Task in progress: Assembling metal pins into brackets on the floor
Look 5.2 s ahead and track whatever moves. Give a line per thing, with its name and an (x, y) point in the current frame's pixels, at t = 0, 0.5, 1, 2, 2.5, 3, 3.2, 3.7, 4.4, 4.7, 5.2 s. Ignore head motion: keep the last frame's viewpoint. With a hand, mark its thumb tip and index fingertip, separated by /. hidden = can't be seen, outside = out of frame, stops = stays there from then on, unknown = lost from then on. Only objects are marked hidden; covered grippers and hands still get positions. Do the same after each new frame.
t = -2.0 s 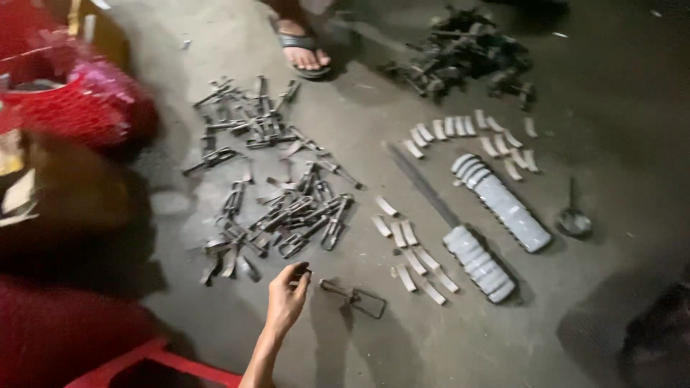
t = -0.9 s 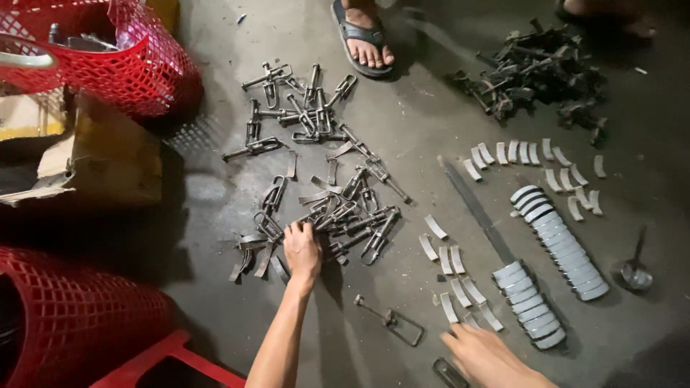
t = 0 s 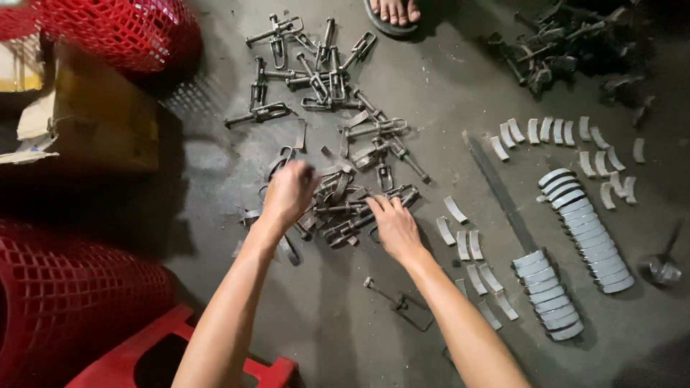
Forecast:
steel screw clamp with long bolt: hidden hidden (401, 216) (401, 240) (384, 237) (416, 211) (431, 217) (476, 250) (440, 236) (418, 245) (446, 241)
curved grey brake shoe: (529, 260) (529, 260) (529, 260) (529, 260) (533, 273) (458, 253) (447, 251) (427, 262) (418, 248) (400, 260) (424, 253)
curved brake lining with orange underside: (455, 209) (455, 209) (455, 209) (455, 209) (455, 209) (455, 209) (455, 209) hidden hidden hidden (464, 252)
slim steel screw clamp: hidden hidden (412, 232) (443, 246) stops
left hand: (321, 184)/(312, 175) (333, 233)/(334, 228) (404, 244)/(394, 240) (390, 271)/(390, 265) (371, 269)/(372, 266) (428, 266)/(423, 234) (434, 267)/(428, 234) (437, 277)/(422, 245) (409, 244)/(417, 242) (394, 254)/(403, 250) (416, 252)/(424, 245)
right hand: (381, 217)/(372, 205) (384, 191)/(388, 158) (446, 224)/(433, 226) (605, 298)/(586, 277) (570, 280)/(569, 281) (503, 306)/(503, 303) (485, 305)/(483, 302) (493, 258)/(490, 235) (494, 238)/(519, 190) (464, 223)/(480, 203) (499, 281)/(508, 282)

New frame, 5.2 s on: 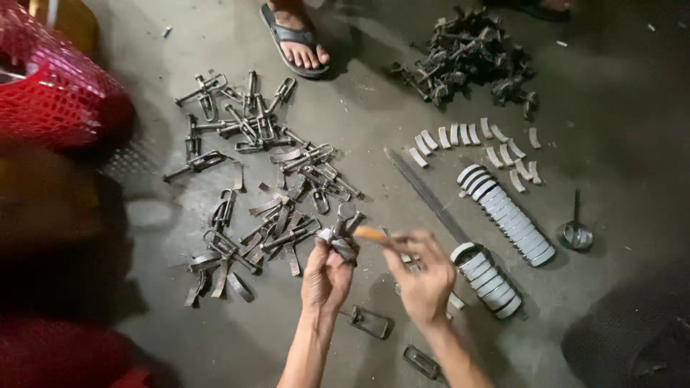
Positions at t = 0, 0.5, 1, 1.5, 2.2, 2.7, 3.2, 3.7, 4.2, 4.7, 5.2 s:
steel screw clamp with long bolt: (343, 226) (378, 256) (393, 262) (382, 253) (301, 222) (344, 222) (364, 232) (370, 233) (370, 241) (369, 244) (377, 249)
curved grey brake shoe: (340, 245) (351, 255) (356, 260) (346, 253) (298, 243) (332, 243) (348, 246) (353, 249) (350, 255) (341, 239) (347, 239)
curved brake lining with orange underside: (372, 235) (350, 251) (356, 254) (347, 247) (297, 241) (323, 235) (342, 241) (346, 243) (345, 249) hidden hidden
curved dark metal strip: hidden hidden hidden hidden (340, 241) (349, 256) (344, 238) (342, 240) (341, 246) (343, 235) (349, 235)
left hand: (317, 242)/(326, 234) (344, 256)/(352, 242) (357, 265)/(361, 244) (346, 253)/(352, 240) (278, 238)/(287, 233) (310, 240)/(321, 234) (334, 244)/(343, 236) (333, 242)/(341, 244) (334, 246)/(343, 242) (347, 239)/(347, 231) (361, 251)/(358, 242)
right hand: (383, 249)/(389, 248) (372, 281)/(377, 269) (374, 282)/(373, 266) (373, 270)/(370, 259) (348, 256)/(345, 248) (357, 279)/(363, 261) (356, 267)/(358, 250) (359, 240)/(365, 230) (353, 251)/(368, 244) (390, 236)/(397, 244) (404, 262)/(408, 260)

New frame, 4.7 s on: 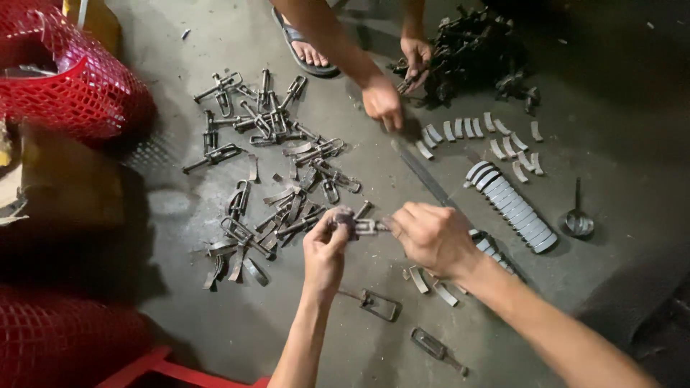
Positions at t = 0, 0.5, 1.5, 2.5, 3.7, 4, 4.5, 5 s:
wide-loop screw clamp: (371, 302) (371, 302) (371, 302) (371, 302) (371, 302) (371, 302) (358, 293) (393, 267)
steel screw clamp with long bolt: (369, 226) (377, 232) (380, 242) (397, 246) (396, 242) (382, 249) (294, 272) (312, 288)
curved grey brake shoe: (343, 224) (349, 224) (359, 228) (369, 229) (380, 219) (369, 224) (319, 250) (355, 277)
curved brake lining with orange underside: hidden hidden (369, 222) (382, 232) (378, 232) (351, 238) (314, 247) (348, 271)
curved dark metal strip: (345, 220) (350, 220) (371, 222) (386, 230) (378, 235) (350, 239) (311, 245) (348, 265)
left hand: (348, 223)/(348, 216) (361, 234)/(358, 226) (369, 252)/(362, 206) (373, 253)/(361, 218) (361, 254)/(350, 232) (367, 244)/(355, 210) (299, 241)/(310, 244) (335, 257)/(347, 261)
right hand: (387, 218)/(395, 226) (401, 243)/(406, 242) (400, 247)/(410, 265) (418, 266)/(413, 281) (414, 261)/(398, 277) (399, 265)/(386, 286) (366, 311)/(372, 310) (412, 256)/(396, 250)

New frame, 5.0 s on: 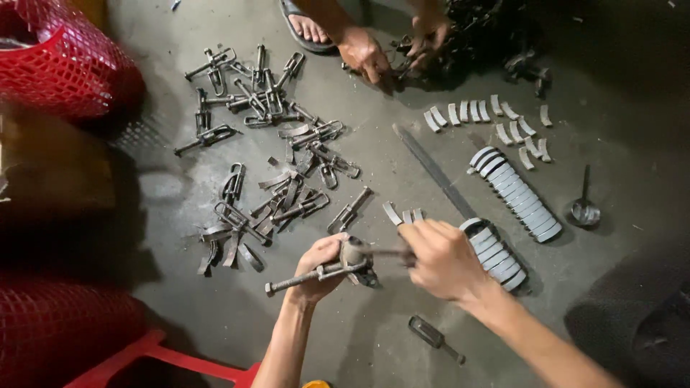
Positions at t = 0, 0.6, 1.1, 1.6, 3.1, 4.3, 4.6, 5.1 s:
wide-loop screw clamp: (397, 255) (397, 255) (393, 268) (370, 289) stops
narrow dark screw clamp: (434, 337) (434, 337) (434, 337) (434, 337) (407, 241) (385, 286) (381, 284) (384, 240)
steel screw clamp with long bolt: (313, 276) (317, 272) (312, 285) (357, 239) (333, 235) (360, 254) (363, 255) (351, 210)
curved grey brake shoe: (357, 264) (356, 259) (341, 249) (345, 232) (352, 241) (368, 248) (372, 250) (355, 217)
left hand: (336, 244)/(349, 248) (336, 241)/(350, 244) (328, 246)/(342, 237) (364, 261)/(344, 217) (362, 249)/(354, 233) (359, 280)/(363, 258) (358, 280)/(361, 260) (369, 222)/(358, 203)
right hand: (417, 244)/(400, 237) (408, 253)/(396, 234) (389, 275)/(392, 267) (377, 263)/(373, 273) (400, 257)/(383, 222) (398, 311)/(364, 293) (390, 308)/(367, 299) (381, 254)/(375, 240)

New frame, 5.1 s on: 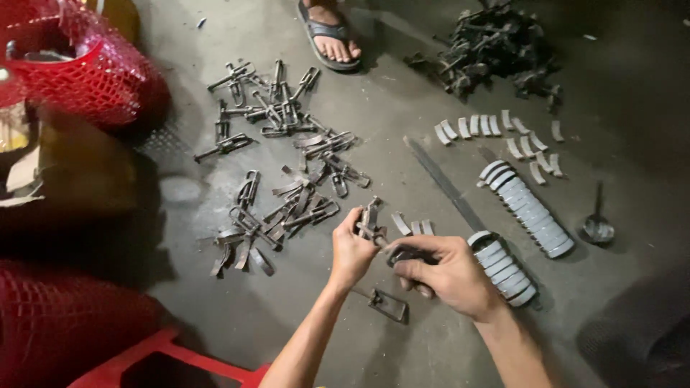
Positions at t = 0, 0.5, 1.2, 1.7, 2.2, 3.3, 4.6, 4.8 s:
steel screw clamp with long bolt: (367, 221) (356, 225) (514, 192) outside hidden hidden hidden hidden
curved grey brake shoe: (370, 228) (356, 228) (601, 291) outside hidden hidden hidden hidden
left hand: (384, 234)/(374, 215) (371, 243)/(361, 214) (414, 239)/(395, 185) (377, 258)/(368, 234) (357, 259)/(355, 242) (233, 163)/(227, 153) (284, 119)/(283, 106) (295, 116)/(294, 115)
right hand: (396, 266)/(390, 251) (401, 275)/(402, 261) (539, 225)/(542, 218) outside (518, 333)/(507, 321) (339, 241)/(330, 223) (341, 253)/(338, 223) (342, 246)/(336, 222)

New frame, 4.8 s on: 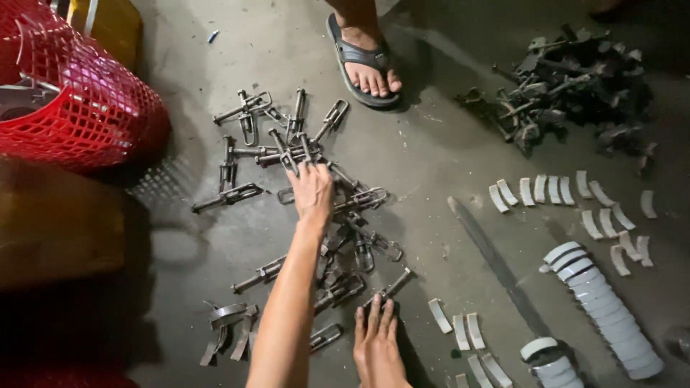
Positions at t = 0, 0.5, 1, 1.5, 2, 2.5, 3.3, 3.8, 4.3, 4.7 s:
steel screw clamp with hex bolt: (307, 154) (290, 215) (478, 335) (431, 320) (385, 317) (388, 294) (430, 330) (423, 315) (397, 329) (420, 337)
curved grey brake shoe: (540, 347) (540, 347) (540, 347) (540, 347) (554, 355) (501, 356) (423, 359) (417, 341) (385, 350) (412, 361)
curved brake lining with orange underside: (440, 316) (440, 316) (440, 316) (440, 316) (440, 316) (440, 316) hidden hidden hidden outside
left hand: (317, 173)/(316, 172) (302, 282)/(306, 286) outside outside/(426, 373) outside/(393, 382) (412, 382)/(400, 345) outside/(427, 369) (409, 364)/(417, 352) (381, 365)/(389, 347) outside/(420, 377)
right hand: (367, 341)/(362, 310) (380, 345)/(372, 311) (516, 368)/(505, 358) (611, 347)/(620, 333) (603, 376)/(599, 363) outside outside/(463, 375) outside/(498, 371) (446, 315)/(450, 300) outside

